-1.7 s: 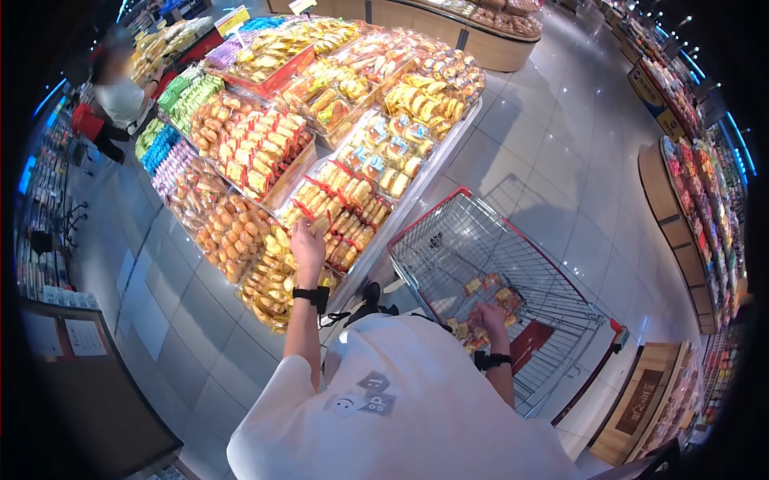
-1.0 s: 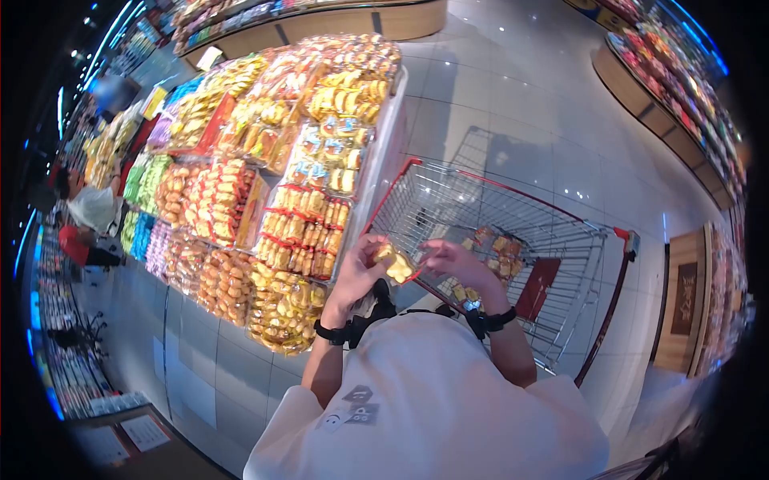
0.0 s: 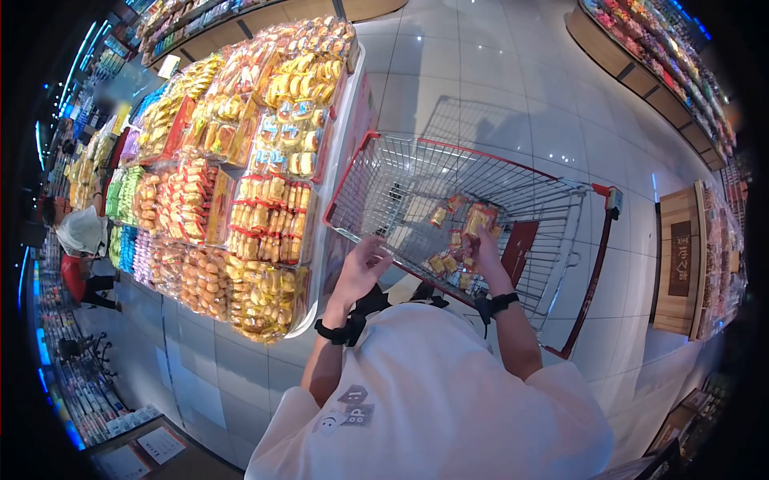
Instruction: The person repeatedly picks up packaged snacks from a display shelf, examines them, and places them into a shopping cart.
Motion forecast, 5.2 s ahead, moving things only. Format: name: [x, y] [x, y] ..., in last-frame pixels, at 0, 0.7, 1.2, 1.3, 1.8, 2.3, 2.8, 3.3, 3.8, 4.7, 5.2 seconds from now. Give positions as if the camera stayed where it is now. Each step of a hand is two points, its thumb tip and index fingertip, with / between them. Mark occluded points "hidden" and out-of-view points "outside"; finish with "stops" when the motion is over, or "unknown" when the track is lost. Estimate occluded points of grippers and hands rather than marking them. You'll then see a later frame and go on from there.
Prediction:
small yellow cake packet with red ends: hidden hidden hidden hidden hidden hidden hidden [264, 241] [368, 248] [466, 259] [481, 235]
left hand: [390, 260]/[385, 243] [359, 252]/[355, 244] [268, 263]/[265, 262] [253, 267]/[250, 267] [253, 255]/[231, 248] [250, 253]/[241, 249] [242, 254]/[236, 250] [265, 255]/[256, 244] [357, 260]/[356, 239] [407, 275]/[410, 257] [379, 277]/[379, 268]
right hand: [477, 227]/[466, 233] [483, 239]/[478, 246] [466, 247]/[463, 251] [467, 245]/[463, 248] [447, 235]/[445, 239] [444, 240]/[443, 247] [441, 239]/[441, 245] [429, 226]/[428, 229] [389, 257]/[379, 237] [467, 263]/[463, 265] [496, 244]/[485, 260]

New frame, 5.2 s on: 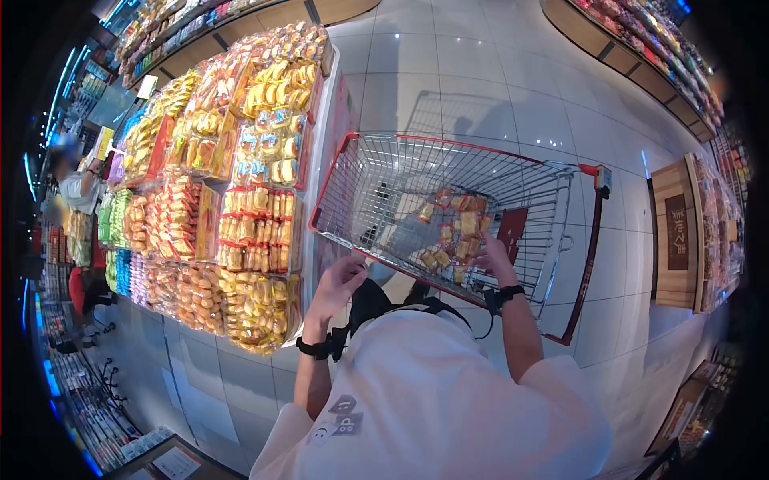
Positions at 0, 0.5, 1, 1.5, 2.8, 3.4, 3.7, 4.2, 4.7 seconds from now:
small yellow cake packet with red ends: hidden hidden hidden hidden [233, 237] [310, 256] [355, 269] [406, 259] [473, 228]
left hand: [365, 275]/[364, 265] [331, 263]/[332, 257] [255, 257]/[246, 261] [247, 234]/[236, 234] [216, 239]/[223, 243] [291, 229]/[301, 232] [347, 238]/[350, 240] [390, 236]/[395, 234] [362, 249]/[366, 244]
right hand: [485, 231]/[475, 248] [465, 249]/[463, 255] [436, 235]/[435, 240] [423, 237]/[424, 241] [419, 233]/[419, 236] [377, 239]/[367, 232] [377, 275]/[363, 260] [416, 269]/[408, 260] [479, 232]/[475, 236]

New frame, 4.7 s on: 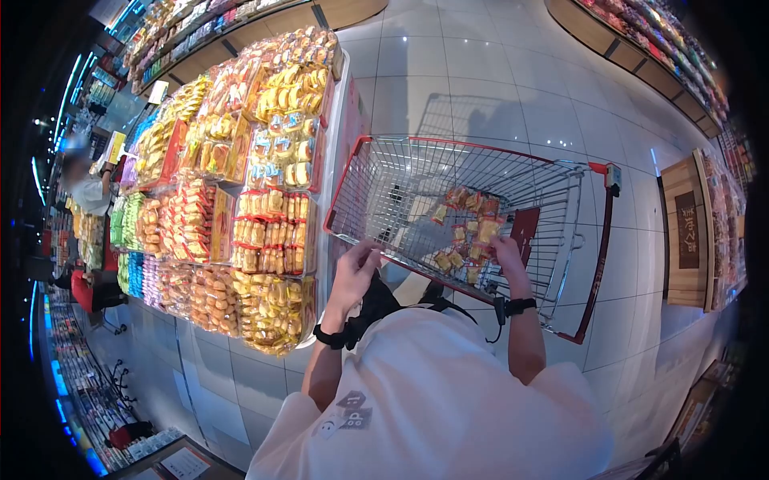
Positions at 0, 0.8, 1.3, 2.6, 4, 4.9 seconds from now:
small yellow cake packet with red ends: hidden hidden hidden [217, 257] [398, 264] [482, 261]
left hand: [379, 252]/[382, 248] [351, 256]/[353, 251] [272, 260]/[270, 261] [219, 260]/[216, 268] [389, 240]/[401, 242] [395, 262]/[392, 254]
right hand: [492, 235]/[488, 239] [474, 255]/[473, 262] [447, 239]/[447, 244] [430, 230]/[434, 235] [418, 274]/[411, 258] [483, 260]/[481, 265]

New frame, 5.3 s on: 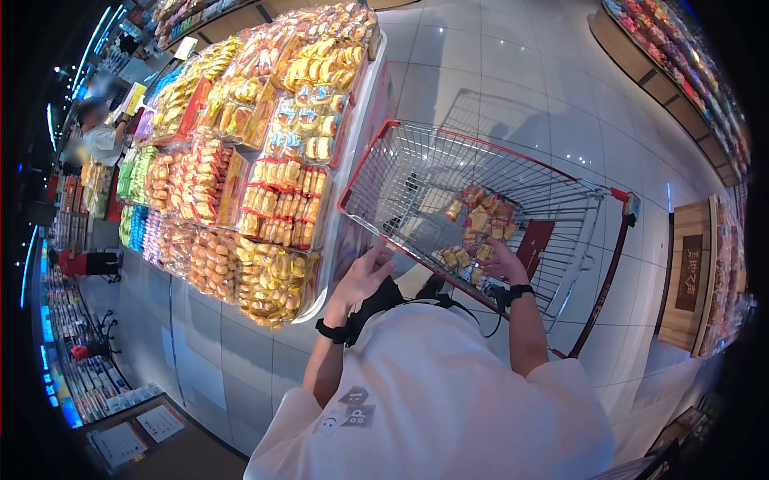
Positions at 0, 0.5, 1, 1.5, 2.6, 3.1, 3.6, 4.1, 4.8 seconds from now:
small yellow cake packet with red ends: hidden hidden hidden hidden [249, 222] [301, 229] [402, 247] [431, 247] [478, 249]
left hand: [393, 265]/[391, 256] [352, 257]/[352, 254] [268, 235]/[258, 233] [265, 214]/[255, 213] [242, 227]/[240, 232] [278, 225]/[286, 223] [398, 234]/[394, 222] [426, 253]/[421, 234] [389, 239]/[389, 236]
right hand: [489, 240]/[487, 251] [469, 269]/[471, 271] [456, 224]/[456, 230] [445, 229]/[446, 233] [443, 226]/[445, 229] [411, 225]/[409, 216] [410, 258]/[406, 244] [437, 262]/[435, 250] [473, 251]/[474, 256]

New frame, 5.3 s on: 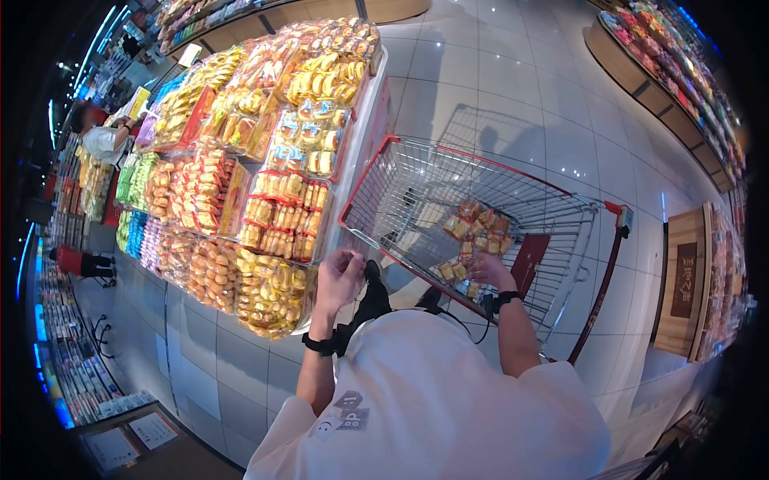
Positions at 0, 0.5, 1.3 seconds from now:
left hand: [358, 257]/[359, 258] [293, 255]/[293, 256] [251, 243]/[238, 239]
right hand: [476, 251]/[471, 262] [464, 270]/[462, 278] [439, 252]/[440, 257]

